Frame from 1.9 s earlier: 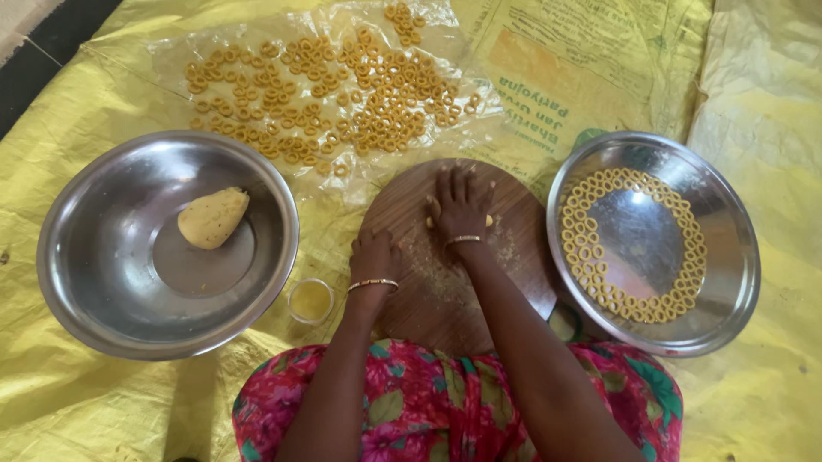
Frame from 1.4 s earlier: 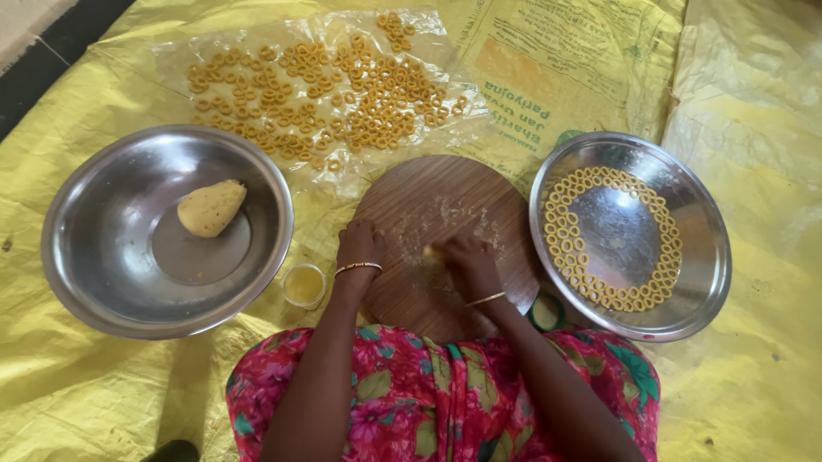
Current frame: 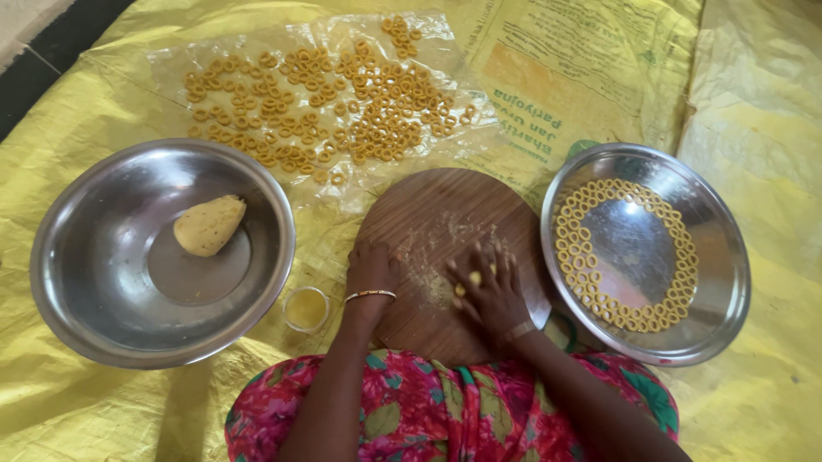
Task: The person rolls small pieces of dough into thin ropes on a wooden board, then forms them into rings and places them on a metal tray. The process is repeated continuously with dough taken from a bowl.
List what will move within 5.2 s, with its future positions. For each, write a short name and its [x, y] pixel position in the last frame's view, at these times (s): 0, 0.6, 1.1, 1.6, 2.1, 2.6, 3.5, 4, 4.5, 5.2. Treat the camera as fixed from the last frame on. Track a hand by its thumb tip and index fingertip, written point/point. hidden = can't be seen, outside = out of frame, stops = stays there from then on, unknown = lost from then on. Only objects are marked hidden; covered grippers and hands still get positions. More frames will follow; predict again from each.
small yellow dough roll: [475, 280] [461, 280] [462, 246] [452, 284] [479, 275] [471, 258] [458, 229] [467, 284] stops
right hand: [456, 297]/[453, 261] [437, 296]/[435, 261] [430, 236]/[436, 201] [426, 299]/[421, 271] [467, 279]/[481, 243] [427, 221]/[442, 183] [425, 198]/[439, 166] [463, 303]/[463, 272] [496, 272]/[513, 285] [501, 266]/[493, 274]

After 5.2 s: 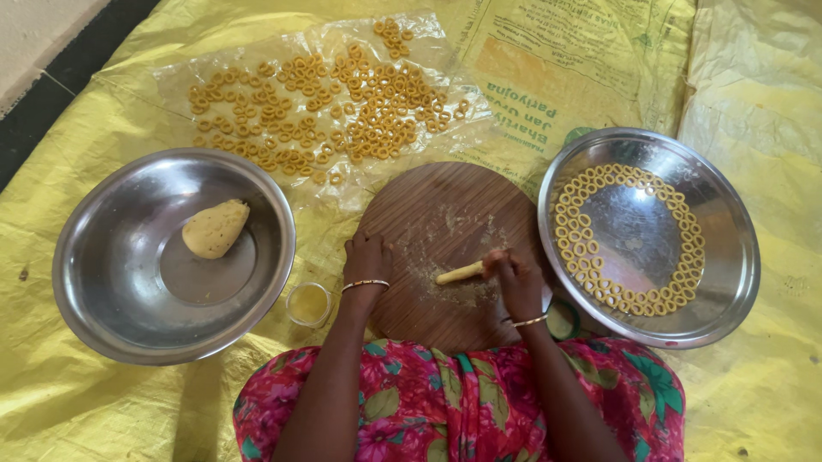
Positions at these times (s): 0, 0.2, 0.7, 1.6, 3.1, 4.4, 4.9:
small yellow dough roll: [466, 271] [459, 275] [458, 252] [498, 268] hidden hidden [475, 259]
right hand: [495, 253]/[488, 262] [447, 292]/[462, 251] [433, 253]/[434, 215] [508, 272]/[507, 252] [439, 196]/[447, 164] [472, 203]/[493, 174] [468, 278]/[470, 242]

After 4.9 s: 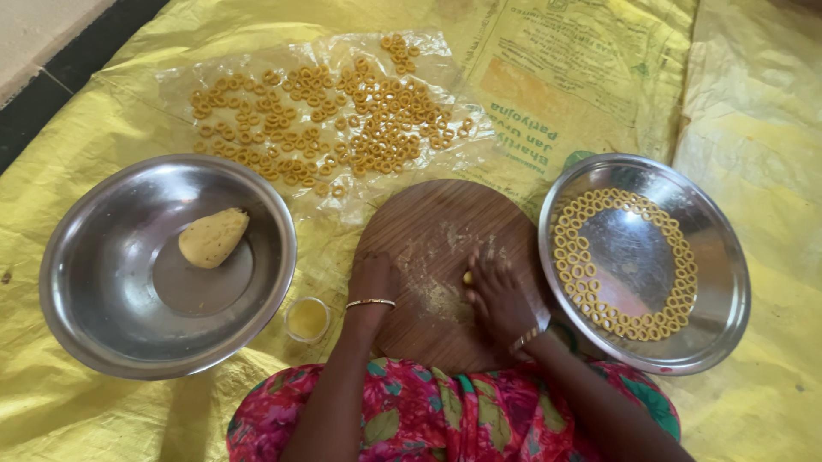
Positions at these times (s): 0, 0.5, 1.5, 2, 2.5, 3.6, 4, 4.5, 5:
small yellow dough roll: [477, 276] [466, 258] [465, 292] [465, 311] [445, 248] [470, 273] [477, 287] [485, 305] [466, 250]
left hand: [393, 265]/[386, 266] [398, 264]/[389, 264] [398, 263]/[389, 264] [391, 261]/[387, 266] [390, 256]/[380, 249] [388, 264]/[384, 263] stops
right hand: [469, 294]/[472, 259] [440, 263]/[455, 228] [409, 223]/[411, 189] [443, 352]/[438, 317] [387, 217]/[392, 185] [454, 267]/[469, 230] [432, 238]/[441, 202] [485, 342]/[490, 304] [461, 225]/[478, 196]

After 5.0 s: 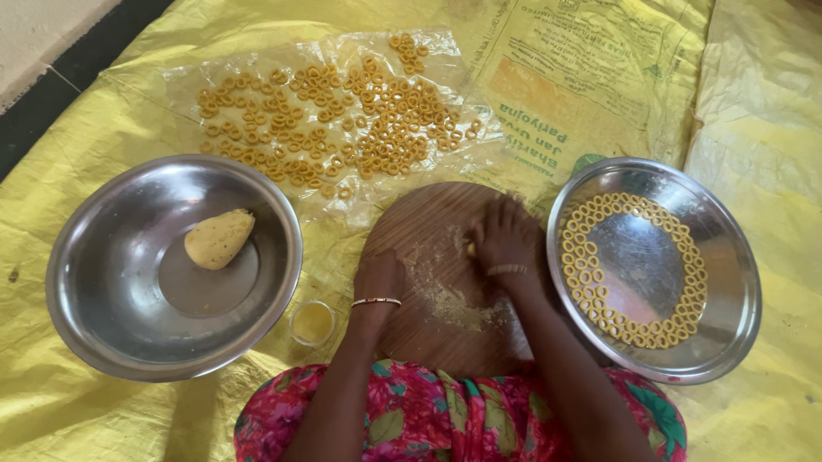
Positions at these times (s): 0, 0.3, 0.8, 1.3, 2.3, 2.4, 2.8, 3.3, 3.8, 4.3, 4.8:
small yellow dough roll: [480, 249] [474, 296] [485, 285] [479, 243] [461, 260] [466, 280] [460, 257] [462, 273] [482, 300] [476, 299] [470, 299]
right hand: [475, 224]/[494, 194] [471, 308]/[466, 284] [487, 304]/[488, 272] [454, 234]/[478, 199] [431, 267]/[450, 228] [431, 311]/[448, 267] [437, 258]/[446, 219] [424, 281]/[428, 253] [493, 309]/[492, 283] [453, 209]/[469, 179] [450, 326]/[455, 288]

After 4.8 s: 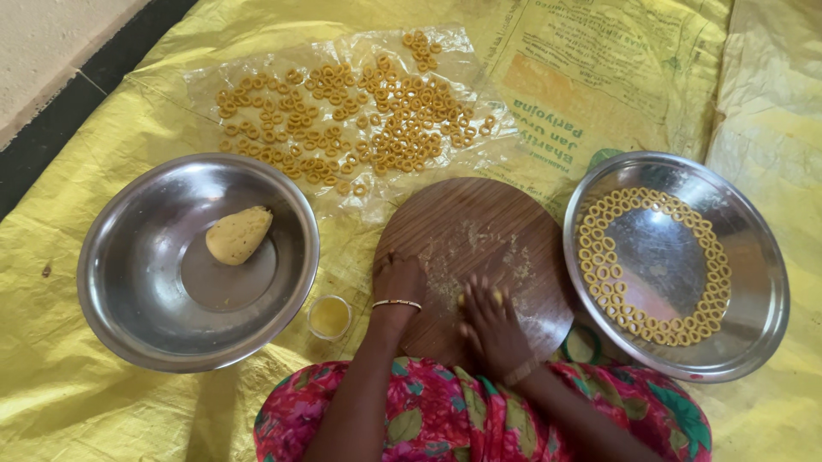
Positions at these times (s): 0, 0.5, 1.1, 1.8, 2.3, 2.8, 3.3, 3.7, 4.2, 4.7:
small yellow dough roll: [482, 299] [476, 272] [494, 290] [478, 271] [475, 275] [473, 279] [495, 291] [496, 297] [499, 304] [487, 263]
right hand: [462, 327]/[465, 288] [426, 264]/[442, 228] [511, 302]/[506, 278] [457, 280]/[457, 242] [438, 243]/[440, 209] [432, 296]/[434, 263] [505, 307]/[504, 277] [456, 209]/[467, 178] [473, 343]/[473, 303] [437, 248]/[449, 214]

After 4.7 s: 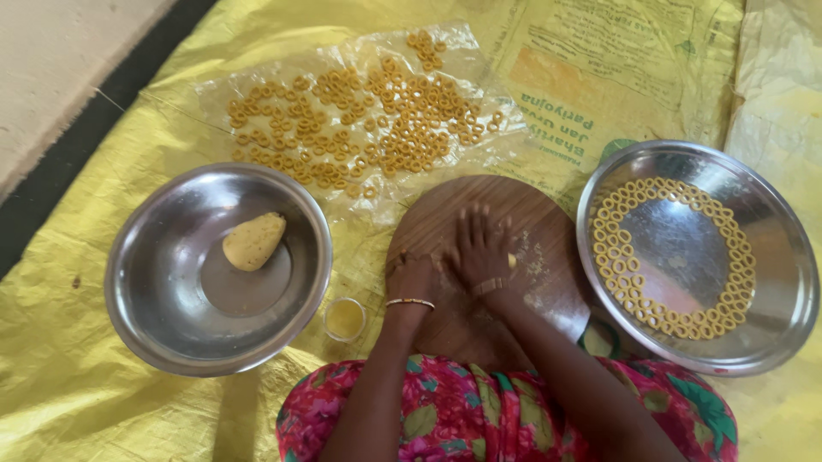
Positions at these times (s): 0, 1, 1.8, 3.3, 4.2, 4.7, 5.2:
small yellow dough roll: [501, 261] hidden hidden hidden [496, 270] [511, 274] [507, 282]
right hand: [450, 246]/[461, 211] [471, 229]/[473, 195] [465, 271]/[467, 234] [453, 236]/[465, 197] [441, 280]/[448, 237] [526, 270]/[523, 260] [460, 198]/[468, 166]

